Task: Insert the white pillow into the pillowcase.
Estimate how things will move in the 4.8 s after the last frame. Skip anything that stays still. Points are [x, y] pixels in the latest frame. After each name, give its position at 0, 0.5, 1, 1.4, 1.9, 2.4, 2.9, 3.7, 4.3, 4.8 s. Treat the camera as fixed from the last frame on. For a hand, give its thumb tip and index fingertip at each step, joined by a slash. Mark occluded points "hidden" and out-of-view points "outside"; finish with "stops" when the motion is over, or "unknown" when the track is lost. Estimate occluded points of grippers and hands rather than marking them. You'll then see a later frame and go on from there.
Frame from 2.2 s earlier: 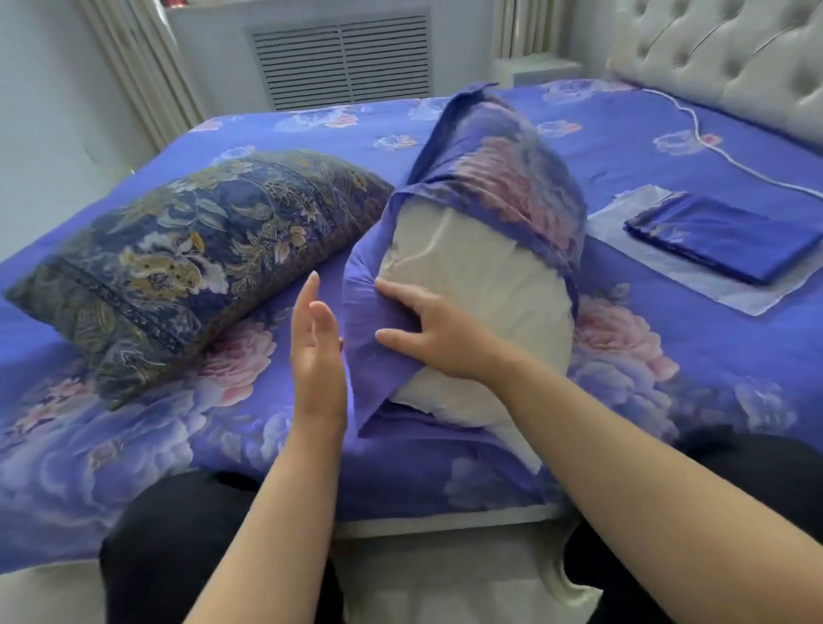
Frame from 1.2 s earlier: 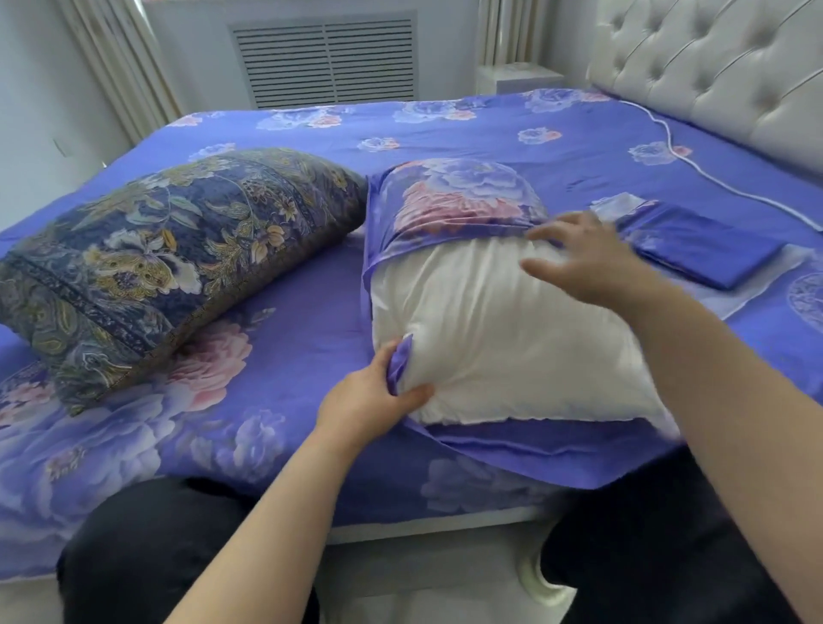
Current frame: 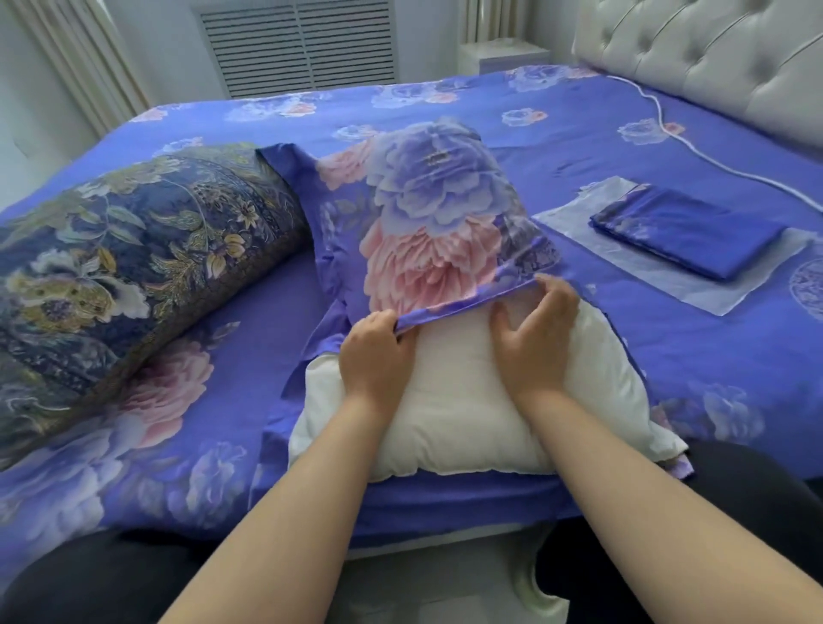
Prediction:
white pillow: [463, 392] [448, 411] [450, 421] [439, 385] [487, 378] [483, 378] [474, 348] [442, 298] [442, 308] [495, 330]
purple floral pillowcase: [431, 238] [413, 225] [426, 221] [411, 237] [407, 250] [407, 254] [417, 235] [447, 185] [435, 179] [431, 223]
left hand: [406, 325]/[392, 341] [362, 341]/[364, 347] [344, 373]/[347, 374] [328, 362]/[331, 362] [331, 394]/[307, 392] [354, 374]/[363, 403] [362, 409]/[353, 388] [395, 352]/[375, 336] [402, 362]/[385, 354] [367, 260]/[372, 249]
right hand: [503, 302]/[535, 279] [487, 306]/[497, 338] [539, 318]/[541, 352] [520, 297]/[530, 270] [348, 428]/[359, 358] [372, 468]/[403, 382] [427, 305]/[438, 294] [429, 243]/[445, 217] [422, 264]/[405, 218] [405, 281]/[407, 274]

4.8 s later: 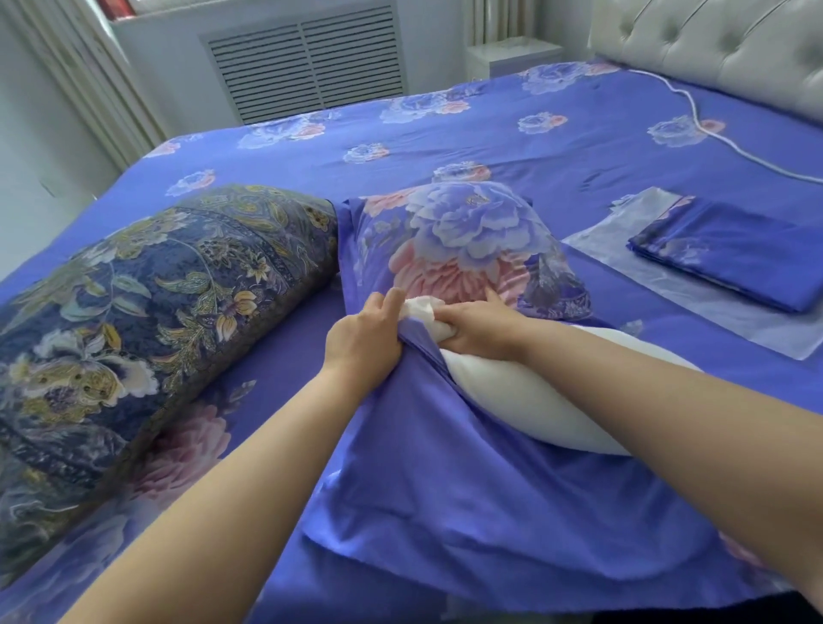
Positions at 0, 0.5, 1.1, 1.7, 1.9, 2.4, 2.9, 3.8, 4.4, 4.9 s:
white pillow: [534, 392] [539, 444] [529, 447] [560, 401] [536, 386] [501, 361] [514, 349] [476, 318] [465, 353] hidden
purple floral pillowcase: [457, 283] [461, 316] [457, 320] [470, 324] [470, 324] [470, 324] [439, 291] [456, 378] [446, 353] [497, 381]
left hand: [386, 322]/[391, 307] [409, 356]/[410, 350] [397, 420]/[407, 385] [545, 464]/[520, 410] [501, 379]/[475, 367] [502, 380]/[484, 331] [499, 362]/[493, 327] [447, 374]/[456, 348] [423, 430]/[432, 412] [420, 336]/[430, 342]
right hand: [429, 340]/[431, 328] [442, 424]/[420, 422] [494, 404]/[510, 357] [745, 433]/[712, 368] [575, 439]/[598, 347] [536, 294]/[519, 282] [529, 386]/[512, 394] [489, 342]/[500, 312] [506, 359]/[479, 310] [548, 377]/[584, 364]

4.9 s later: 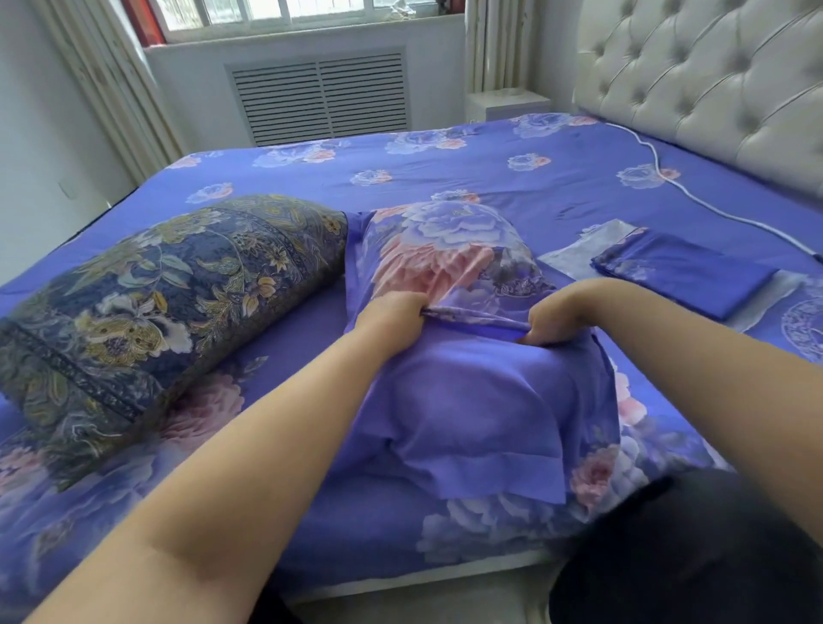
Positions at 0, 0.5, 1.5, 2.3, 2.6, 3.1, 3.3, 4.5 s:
white pillow: hidden hidden hidden [464, 337] [460, 339] [440, 325] [446, 327] [454, 350]
purple floral pillowcase: [469, 328] [472, 339] [464, 346] [458, 361] [456, 358] [463, 342] [466, 344] [457, 374]
left hand: [414, 311]/[422, 317] [400, 318]/[390, 331] [507, 382]/[514, 355] [499, 394]/[501, 418] [469, 361]/[466, 404] [503, 343]/[478, 358] [486, 344]/[460, 352] [489, 407]/[473, 399]
right hand: [511, 344]/[541, 340] [532, 340]/[556, 343] [518, 440]/[504, 435] [525, 443]/[509, 403] [525, 463]/[498, 410] [509, 437]/[501, 421] [510, 443]/[523, 425] [533, 488]/[558, 498]

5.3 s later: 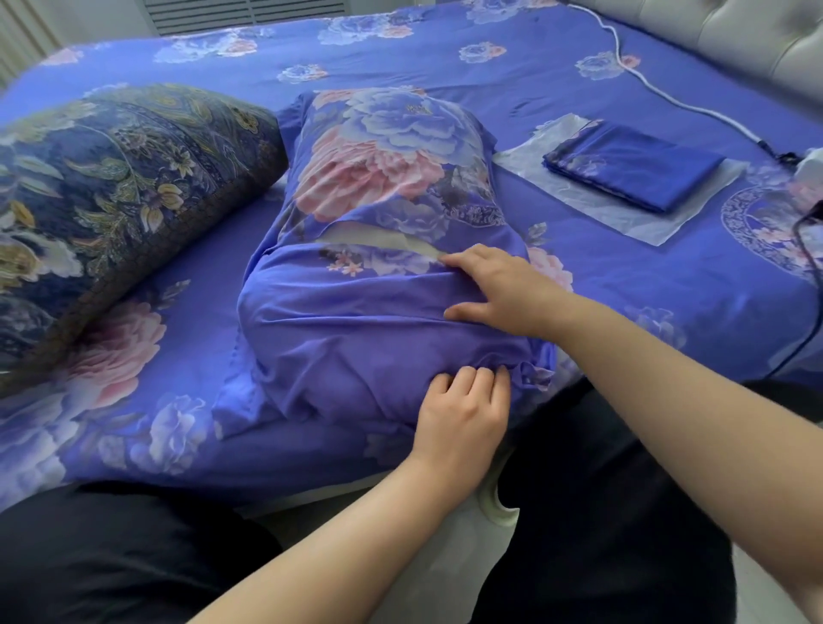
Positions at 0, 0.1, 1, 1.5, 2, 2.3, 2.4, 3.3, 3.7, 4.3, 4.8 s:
white pillow: [379, 239] [392, 249] hidden hidden hidden hidden hidden hidden hidden [321, 226] [308, 279]
purple floral pillowcase: [386, 270] [385, 275] [388, 256] [388, 255] [390, 252] [382, 254] [384, 254] [378, 249] [408, 250] [394, 259] [401, 273]
left hand: [485, 396]/[493, 379] [487, 398]/[494, 400] [477, 411]/[472, 385] [496, 452]/[499, 441] [312, 364]/[296, 337] [267, 356]/[241, 313] [265, 353]/[246, 320] [277, 302]/[273, 280] [304, 237]/[300, 240] [306, 256]/[299, 277] [302, 342]/[286, 342]
right hand: [445, 311]/[439, 264] [437, 311]/[444, 288] [476, 264]/[503, 266] [501, 197]/[488, 200] [296, 321]/[305, 266] [312, 393]/[313, 334] [321, 373]/[325, 342] [344, 257]/[362, 269] [307, 293]/[364, 252] [356, 277]/[366, 301] [324, 321]/[328, 325]

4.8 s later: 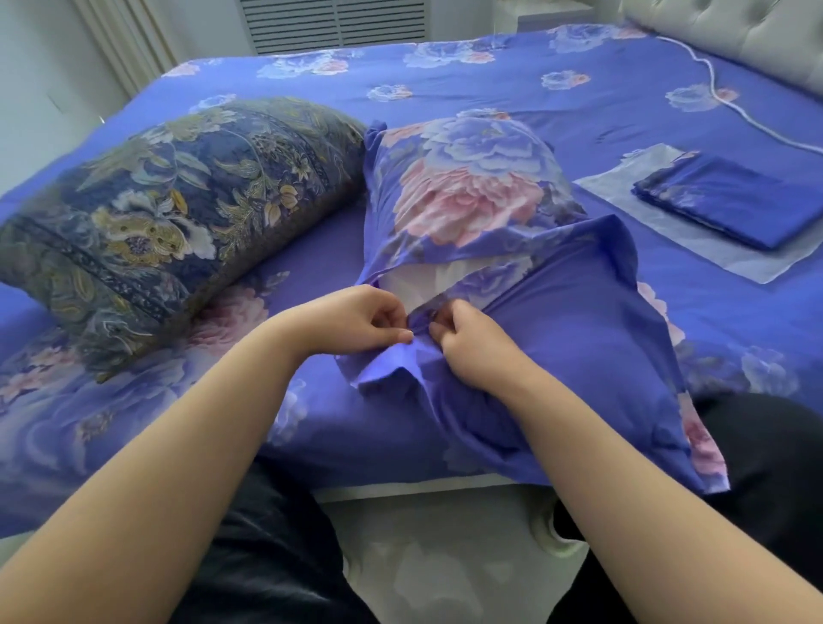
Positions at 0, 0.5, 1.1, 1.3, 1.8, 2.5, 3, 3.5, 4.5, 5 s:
white pillow: [424, 280] [426, 287] [426, 288] hidden hidden hidden hidden [485, 225] hidden hidden
purple floral pillowcase: [514, 283] [504, 286] [486, 295] [489, 305] [480, 299] [494, 299] [501, 292] [499, 281] [491, 288] [484, 291]
left hand: [413, 338]/[399, 336] [427, 336]/[406, 335] [408, 411]/[416, 391] [389, 437]/[390, 418] [361, 449]/[369, 423] [440, 346]/[419, 311] [420, 281]/[405, 261] [411, 240]/[398, 232] [356, 263]/[347, 268] [410, 263]/[389, 255]
right hand: [433, 321]/[435, 325] [435, 340]/[429, 321] [389, 330]/[410, 312] [406, 254]/[407, 245] [412, 267]/[431, 252] [431, 275]/[449, 263] [543, 267]/[552, 265] [591, 231]/[595, 229] [496, 269]/[513, 237] [533, 251]/[553, 248]

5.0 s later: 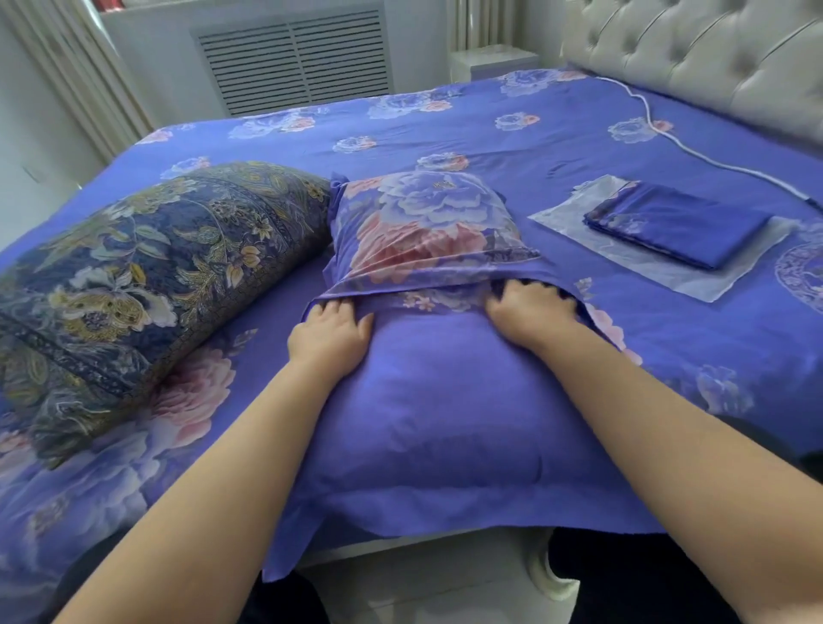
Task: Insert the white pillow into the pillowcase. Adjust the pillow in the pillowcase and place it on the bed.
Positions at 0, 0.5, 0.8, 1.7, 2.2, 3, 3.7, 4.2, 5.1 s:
purple floral pillowcase: [444, 335] [438, 334] [441, 338] [457, 338] [493, 267] [503, 280] [489, 258] [450, 131] [430, 166]
left hand: [368, 314]/[350, 306] [318, 282]/[319, 282] [309, 362]/[312, 367] [419, 322]/[370, 300] [417, 281]/[423, 287] [440, 285]/[436, 274] [482, 306]/[468, 257] [414, 166]/[375, 128] [463, 324]/[449, 281]
right hand: [485, 293]/[507, 287] [524, 263]/[517, 248] [548, 307]/[537, 301] [525, 303]/[560, 320] [494, 90]/[482, 68] [431, 378]/[445, 395] [561, 290]/[574, 294] [466, 125]/[522, 102] [604, 232]/[620, 229]

